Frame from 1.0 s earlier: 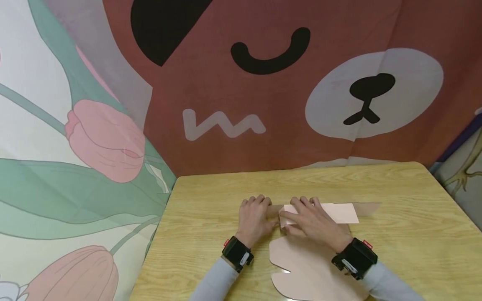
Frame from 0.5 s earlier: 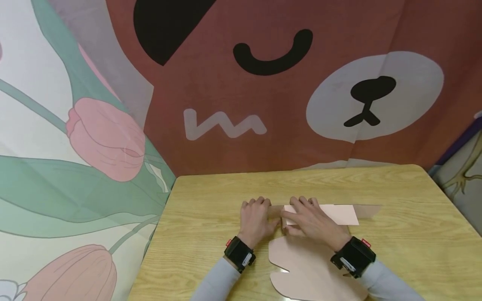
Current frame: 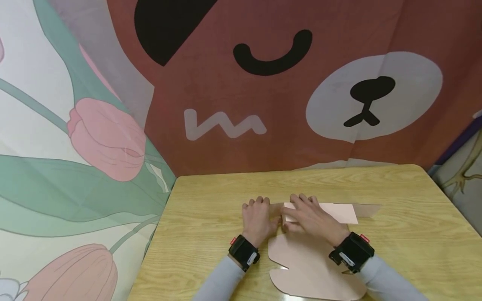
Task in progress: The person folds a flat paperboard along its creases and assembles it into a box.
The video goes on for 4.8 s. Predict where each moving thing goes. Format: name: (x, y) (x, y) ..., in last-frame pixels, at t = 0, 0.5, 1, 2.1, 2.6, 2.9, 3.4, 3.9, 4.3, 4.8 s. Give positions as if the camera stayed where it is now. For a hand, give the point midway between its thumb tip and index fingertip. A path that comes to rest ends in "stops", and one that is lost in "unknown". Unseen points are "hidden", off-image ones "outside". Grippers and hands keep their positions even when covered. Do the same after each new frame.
left hand: (276, 213) (277, 215) (278, 218) (280, 211) (287, 211) (292, 209) (294, 215) stops
right hand: (285, 221) (284, 218) (284, 216) (285, 215) (286, 217) (289, 215) (295, 217) (292, 215) (292, 232) (284, 237)

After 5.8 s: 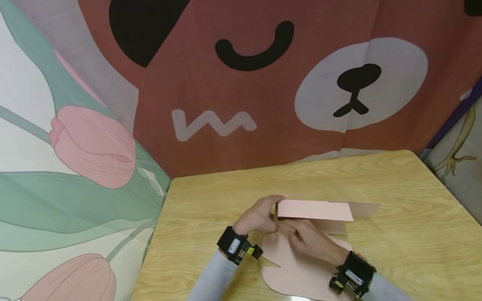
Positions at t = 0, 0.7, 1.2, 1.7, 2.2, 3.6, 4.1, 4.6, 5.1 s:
pink paperboard box blank: (309, 245) (307, 245) (308, 245) (307, 244) (307, 245) (306, 247) (300, 243) stops
left hand: (284, 213) (289, 207) (290, 210) (292, 215) (295, 216) (294, 215) (287, 205) (283, 204) (281, 203)
right hand: (285, 229) (287, 226) (292, 218) (291, 217) (291, 217) (304, 214) (301, 204) stops

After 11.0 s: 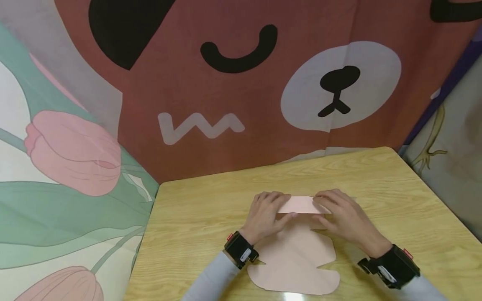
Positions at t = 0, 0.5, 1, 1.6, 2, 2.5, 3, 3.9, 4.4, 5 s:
left hand: (295, 205) (294, 207) (294, 206) (299, 208) (310, 212) (314, 211) stops

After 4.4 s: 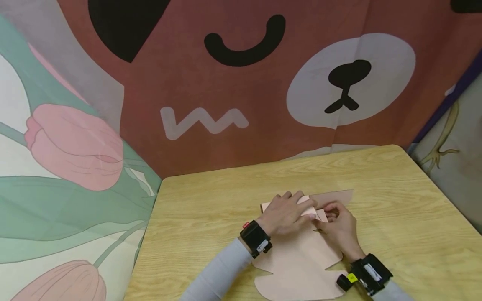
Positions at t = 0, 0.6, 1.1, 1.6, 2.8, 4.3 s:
left hand: (319, 211) (319, 211) (319, 212) (317, 209) (314, 204) (309, 202)
right hand: (321, 216) (324, 209) (325, 207) (324, 206) (317, 211) (304, 214)

